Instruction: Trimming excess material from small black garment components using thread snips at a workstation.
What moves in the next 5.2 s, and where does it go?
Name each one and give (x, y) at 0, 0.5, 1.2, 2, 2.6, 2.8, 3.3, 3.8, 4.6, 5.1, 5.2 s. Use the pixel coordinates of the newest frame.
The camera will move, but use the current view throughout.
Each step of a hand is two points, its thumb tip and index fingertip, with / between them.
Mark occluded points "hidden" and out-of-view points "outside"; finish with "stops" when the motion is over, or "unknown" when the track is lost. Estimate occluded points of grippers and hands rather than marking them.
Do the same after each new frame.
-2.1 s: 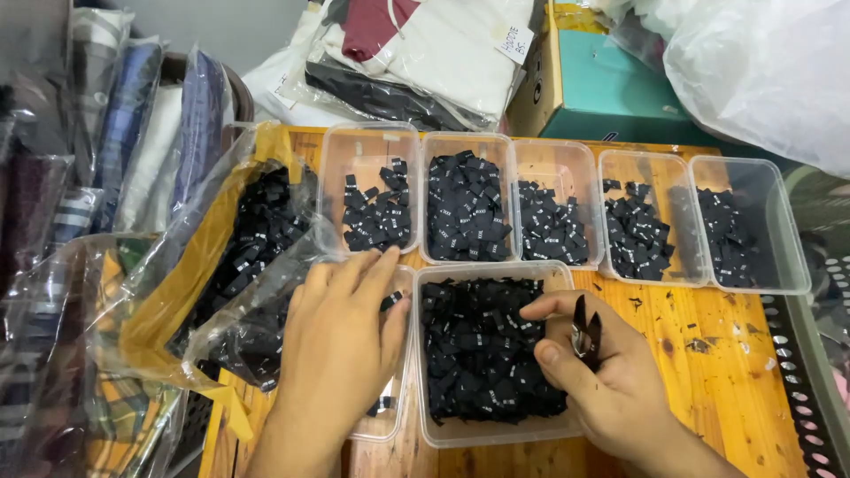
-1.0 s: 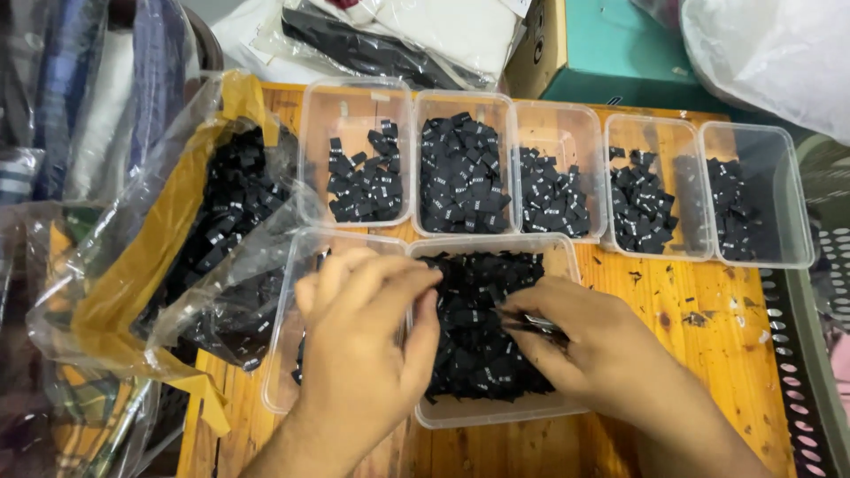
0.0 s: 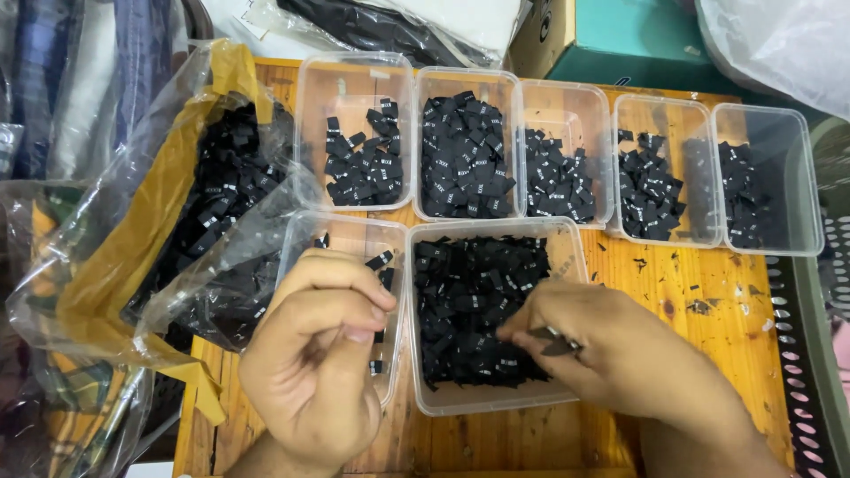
black thread snips: (555, 341) (521, 320) (612, 288) (590, 315) (587, 310) (587, 312) (579, 320) (573, 322) (520, 305) (519, 325) (518, 325)
small black fabric label: hidden hidden (507, 313) (475, 317) (486, 314) (492, 322) (494, 329) (501, 325) (467, 300) stops
left hand: (362, 317)/(381, 326) (411, 338)/(428, 346) (467, 323)/(493, 319) (476, 322)/(460, 322) (491, 331)/(463, 246) (492, 333)/(480, 267) (492, 333)/(485, 274) (501, 335)/(505, 320) (458, 306)/(462, 296) (459, 313)/(461, 302) (459, 315)/(460, 304)
right hand: (525, 345)/(535, 352) (528, 326)/(513, 289) (535, 313)/(602, 314) (525, 330)/(577, 339) (532, 319)/(521, 310) (524, 326)/(516, 311) (511, 330)/(516, 328) (514, 328)/(516, 324) (538, 324)/(500, 301) (527, 345)/(507, 318) (527, 345)/(507, 318)

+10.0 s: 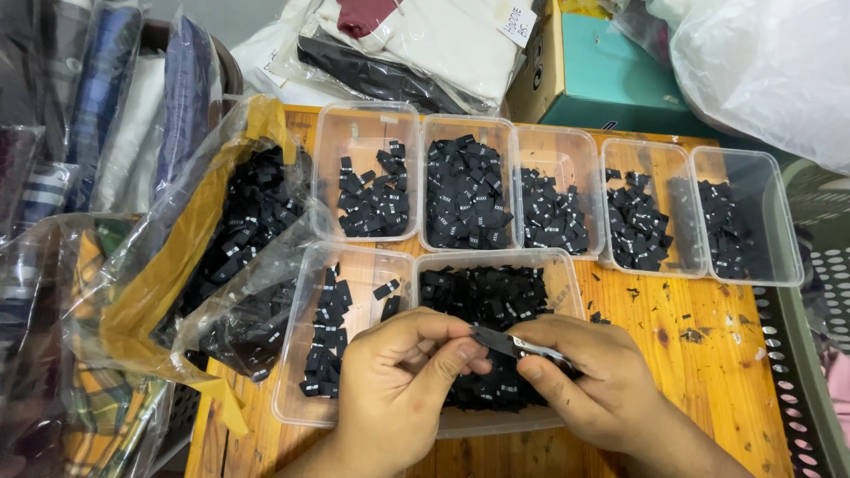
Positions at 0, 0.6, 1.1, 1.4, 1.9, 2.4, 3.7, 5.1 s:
black thread snips: (522, 347) (532, 329) (530, 312) (543, 308) (558, 326) (544, 336) (506, 343) (508, 343)
small black fabric label: (475, 332) (478, 333) (471, 339) (500, 309) (513, 323) (486, 348) (477, 338) (478, 342)
left hand: (470, 341)/(469, 338) (472, 336)/(475, 330) (458, 332)/(468, 333) (466, 345)/(488, 303) (494, 364)/(517, 329) (485, 353)/(485, 343) (471, 348)/(455, 344) (474, 352)/(457, 351)
right hand: (526, 365)/(507, 343) (540, 346)/(517, 325) (547, 333)/(513, 314) (563, 316)/(518, 309) (535, 344)/(539, 354) (531, 352)/(513, 342) (513, 367)/(502, 361) (526, 362)/(508, 371)

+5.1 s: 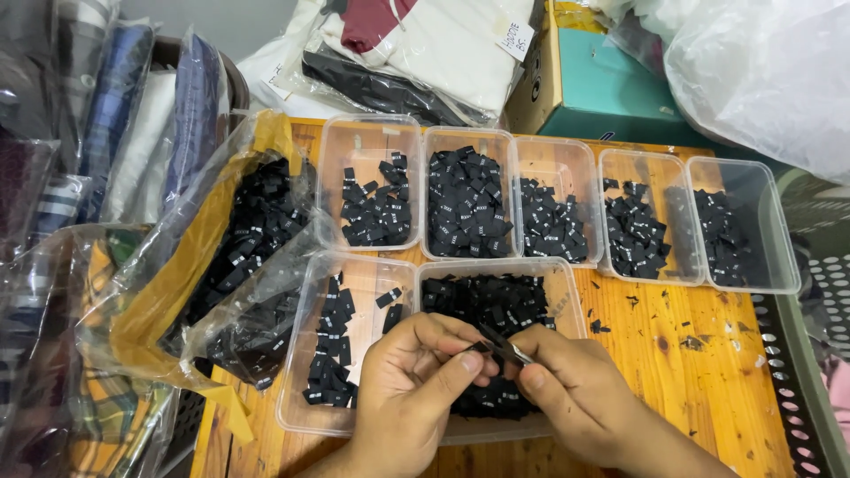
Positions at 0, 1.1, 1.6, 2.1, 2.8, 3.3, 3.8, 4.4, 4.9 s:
black thread snips: (509, 349) (552, 303) (582, 284) (578, 287) (584, 319) (598, 324) (600, 326) (600, 337) (611, 322)
small black fabric label: hidden hidden hidden hidden (527, 346) (497, 351) (493, 335) (508, 339) (515, 328)
left hand: (475, 358)/(459, 357) (377, 239)/(380, 245) (439, 345)/(452, 343) (486, 357)/(491, 362) (506, 358)/(530, 350) (494, 360)/(488, 321) (488, 351)/(485, 314) (486, 359)/(498, 338) (486, 350)/(491, 330)
right hand: (527, 368)/(509, 377) (568, 328)/(536, 330) (603, 303)/(557, 282) (598, 310)/(567, 280) (521, 358)/(552, 346) (527, 341)/(578, 351) (532, 336)/(578, 354) (532, 349)/(574, 359) (544, 340)/(582, 350)

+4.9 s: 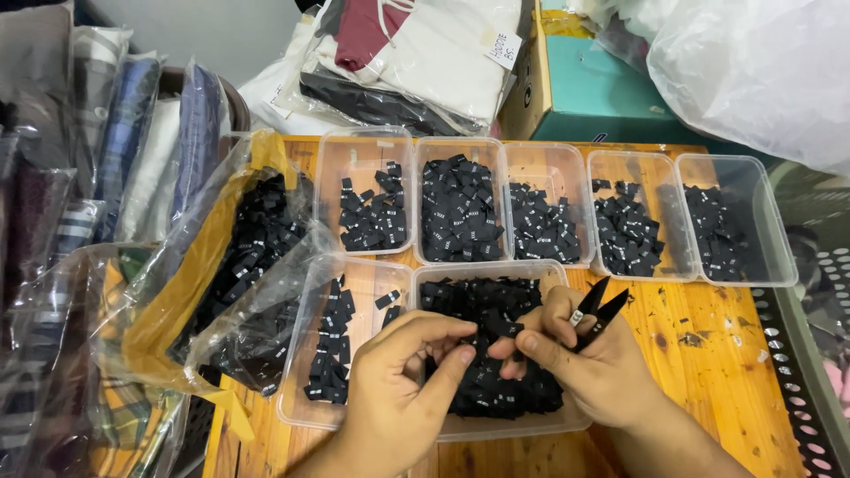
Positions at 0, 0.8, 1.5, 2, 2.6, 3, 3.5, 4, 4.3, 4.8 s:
black thread snips: (590, 317) (569, 329) (568, 330) (570, 328) (549, 356) (544, 360) (567, 306) (571, 307) (576, 304) (559, 320)
small black fabric label: (499, 327) (486, 347) (467, 366) (482, 368) (455, 368) (469, 377) (493, 352) (495, 362) (498, 353) (483, 358)
left hand: (468, 348)/(472, 328) (486, 365)/(489, 343) (479, 374)/(483, 363) (485, 379)/(462, 301) (457, 407)/(448, 280) (462, 423)/(463, 291) (471, 370)/(486, 340) (468, 380)/(489, 340) (493, 376)/(483, 338) (479, 372)/(481, 327)
right hand: (527, 337)/(563, 346) (505, 352)/(548, 361) (503, 354)/(557, 356) (509, 360)/(557, 353) (488, 369)/(538, 373) (479, 378)/(530, 378) (505, 354)/(552, 336) (506, 355)/(557, 337) (512, 354)/(559, 333) (498, 357)/(546, 350)

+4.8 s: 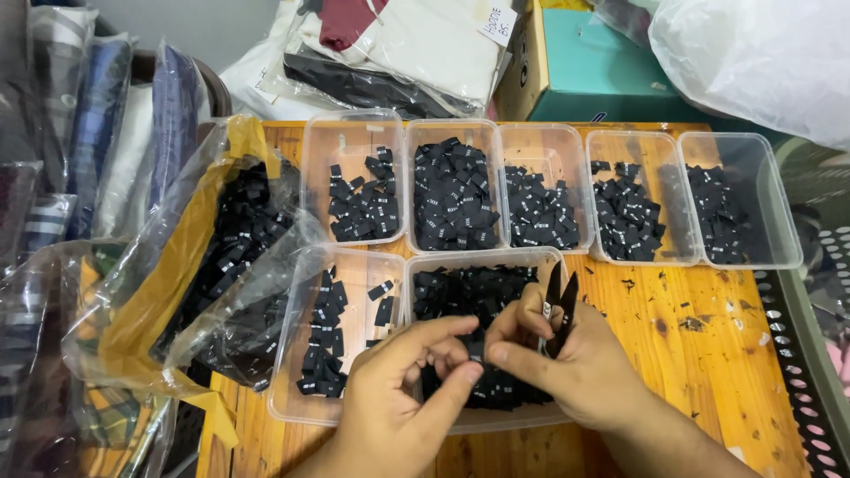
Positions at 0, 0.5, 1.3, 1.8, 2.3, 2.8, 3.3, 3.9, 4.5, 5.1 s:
black thread snips: (556, 311) (554, 330) (556, 312) (594, 347) (573, 342) (577, 316) (573, 320) (567, 309) (568, 318) (574, 316)
small black fabric label: (477, 352) (459, 351) (471, 361) (477, 344) (475, 345) (480, 353) (475, 354) (477, 358) stops
left hand: (473, 367)/(474, 321) (457, 358)/(456, 321) (453, 357)/(465, 334) (461, 354)/(463, 339) (460, 361)/(461, 324) (476, 366)/(471, 334) (468, 361)/(465, 351) (479, 373)/(472, 358) stops
right hand: (493, 350)/(543, 342) (485, 370)/(537, 357) (491, 360)/(542, 341) (508, 350)/(562, 359) (490, 355)/(549, 354) (497, 350)/(557, 342) (490, 355)/(552, 347) (493, 354)/(547, 335) (487, 363)/(549, 346) (497, 352)/(549, 342)

